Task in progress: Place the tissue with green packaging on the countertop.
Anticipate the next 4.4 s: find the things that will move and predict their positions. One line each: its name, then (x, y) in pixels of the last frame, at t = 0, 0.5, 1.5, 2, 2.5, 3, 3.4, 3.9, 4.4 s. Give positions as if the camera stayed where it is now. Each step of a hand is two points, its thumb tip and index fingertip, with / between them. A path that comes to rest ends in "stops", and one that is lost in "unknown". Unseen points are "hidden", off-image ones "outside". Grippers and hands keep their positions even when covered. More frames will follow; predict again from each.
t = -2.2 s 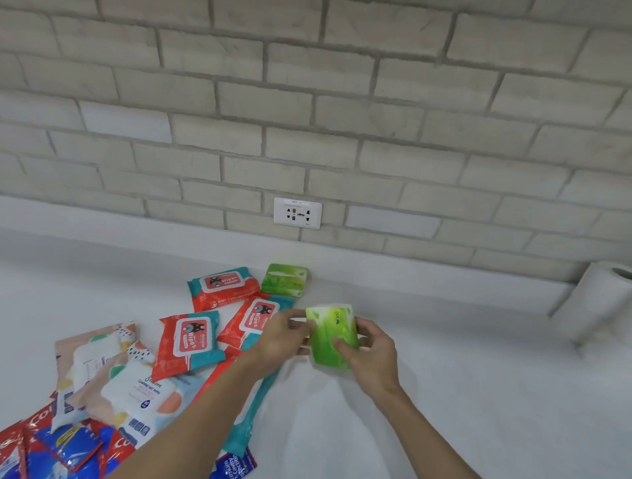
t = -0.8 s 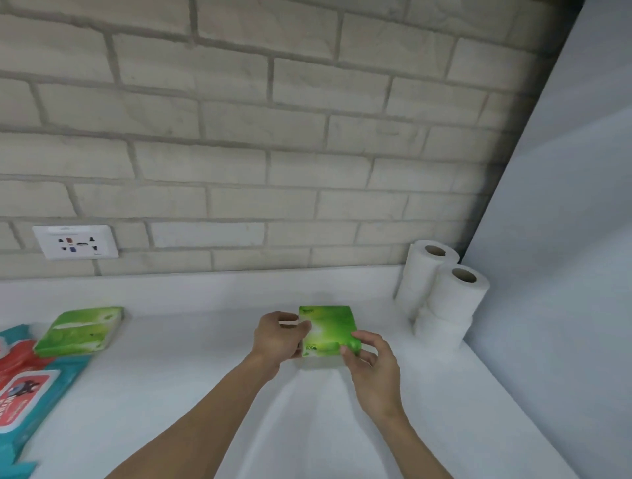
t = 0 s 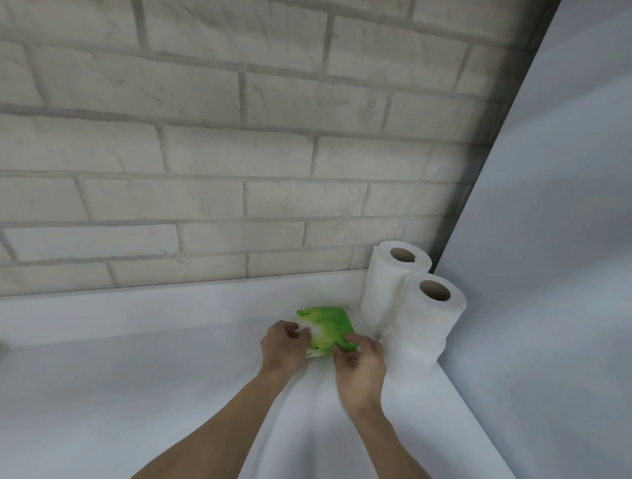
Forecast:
green tissue pack: (327, 330) (334, 319) (343, 322) stops
left hand: (307, 328)/(301, 328) (315, 318)/(312, 337) (277, 330)/(275, 314) (125, 357)/(128, 332) outside outside outside outside outside
right hand: (337, 347)/(343, 337) (339, 342)/(342, 329) (305, 341)/(302, 326) (169, 360)/(162, 349) outside outside outside outside outside/(11, 365)

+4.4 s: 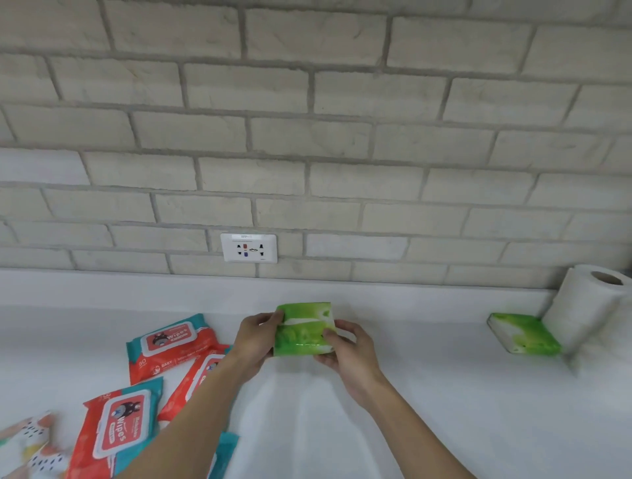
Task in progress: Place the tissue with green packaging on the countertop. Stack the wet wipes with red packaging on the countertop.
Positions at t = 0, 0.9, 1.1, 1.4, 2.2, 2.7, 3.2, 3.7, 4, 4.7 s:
green tissue pack: (304, 328) (437, 338) (471, 340) (509, 338) (522, 333) (527, 329) (530, 328) stops
left hand: (280, 312)/(287, 320) (417, 322)/(417, 328) (452, 323)/(452, 328) (491, 325)/(483, 326) (507, 319)/(503, 322) (510, 315)/(515, 330) (501, 315)/(505, 333) (473, 319)/(475, 321) (421, 328)/(429, 326) (224, 391)/(228, 375)
right hand: (324, 333)/(330, 323) (469, 357)/(459, 354) (507, 356)/(497, 355) (546, 354)/(537, 354) (546, 346)/(543, 346) (552, 335)/(537, 342) (548, 337)/(539, 348) (502, 345)/(495, 348) (456, 351)/(450, 352) (270, 432)/(267, 426)

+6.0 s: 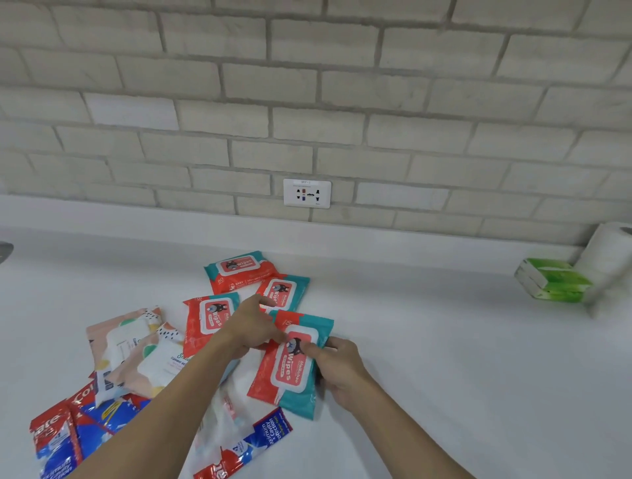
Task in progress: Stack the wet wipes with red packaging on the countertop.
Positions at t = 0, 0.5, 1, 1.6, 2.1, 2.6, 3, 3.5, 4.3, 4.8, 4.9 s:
red and teal wet wipes pack: (291, 362) (350, 358) (401, 334) (471, 298) (485, 289) (489, 284) (494, 283) (499, 281) stops
left hand: (290, 336)/(278, 307) (347, 323)/(338, 308) (396, 320)/(389, 316) (464, 289)/(448, 288) (479, 287)/(459, 284) (479, 280)/(455, 272) (479, 290)/(469, 277) (486, 291)/(469, 274) (442, 287)/(440, 273) (330, 291)/(332, 278) (303, 289)/(305, 278)
right hand: (297, 337)/(303, 336) (347, 328)/(348, 325) (422, 318)/(415, 323) (487, 304)/(486, 299) (497, 293)/(514, 282) (507, 289)/(506, 281) (499, 295)/(490, 279) (507, 295)/(500, 283) (470, 290)/(463, 283) (359, 301)/(351, 298) (336, 306)/(330, 301)

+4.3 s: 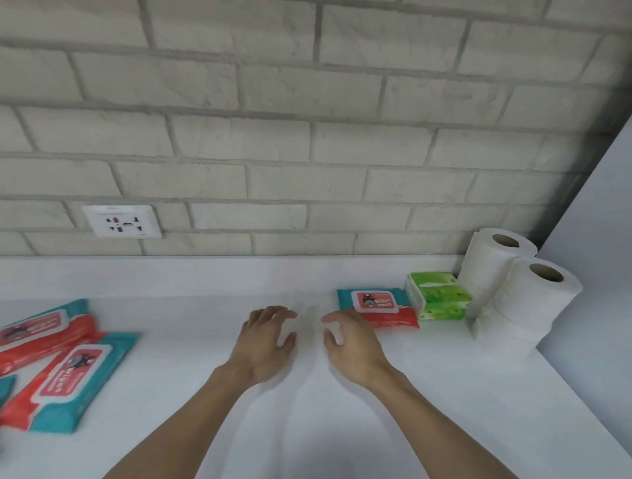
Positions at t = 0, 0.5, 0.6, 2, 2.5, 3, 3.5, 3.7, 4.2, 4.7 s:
red and teal wet wipes pack: (71, 378) (71, 378) (96, 371) (138, 393) (193, 406) (282, 350) (350, 322) (363, 310) (366, 301) (366, 301)
left hand: (293, 331)/(295, 310) (123, 367)/(133, 345) (82, 371)/(93, 350) (68, 352)/(74, 338) (143, 414)/(166, 390) (261, 356)/(260, 342) (338, 330)/(325, 307) (354, 316)/(338, 298) (356, 298)/(339, 289) (353, 295)/(338, 293)
right hand: (325, 330)/(320, 319) (157, 381)/(145, 378) (120, 395)/(109, 390) (81, 426)/(109, 404) (165, 421)/(186, 406) (290, 357)/(301, 344) (369, 316)/(378, 309) (378, 308)/(396, 288) (382, 301)/(382, 295) (382, 314)/(379, 298)

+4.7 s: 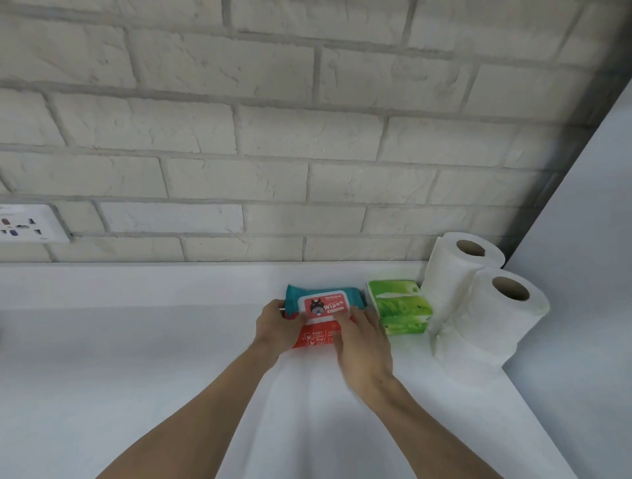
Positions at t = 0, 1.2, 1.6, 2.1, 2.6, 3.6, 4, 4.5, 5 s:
red and teal wet wipes pack: (324, 311) (311, 325) stops
red and teal wet wipes pack: outside outside outside outside outside outside outside (35, 421) (202, 368)
left hand: (306, 307)/(292, 302) (221, 344)/(214, 320) (79, 396)/(82, 363) outside outside outside outside outside (146, 366)/(152, 354)
right hand: (334, 330)/(334, 310) (259, 366)/(260, 355) (109, 421)/(117, 393) outside outside outside outside outside/(2, 428) (183, 389)/(203, 373)

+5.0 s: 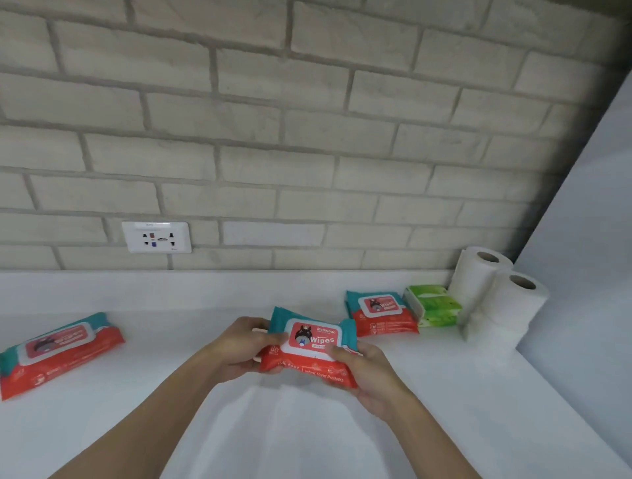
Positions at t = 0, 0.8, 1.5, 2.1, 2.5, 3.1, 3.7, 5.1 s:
red and teal wet wipes pack: (311, 346) (374, 301) (376, 304) (377, 303) (385, 302) stops
red and teal wet wipes pack: (59, 351) (59, 351) (59, 351) (59, 351) (59, 351) (59, 351) (87, 342) (101, 356)
left hand: (289, 336)/(282, 332) (369, 301)/(355, 292) (372, 300)/(357, 296) (368, 297)/(347, 290) (347, 299)/(330, 289) (235, 316)/(222, 302) (61, 347)/(56, 337) (62, 339)/(51, 349)
right hand: (323, 349)/(326, 343) (394, 292)/(398, 292) (394, 298)/(395, 292) (391, 304)/(388, 294) (372, 304)/(368, 296) (261, 324)/(255, 318) (116, 350)/(111, 342) (73, 368)/(81, 340)

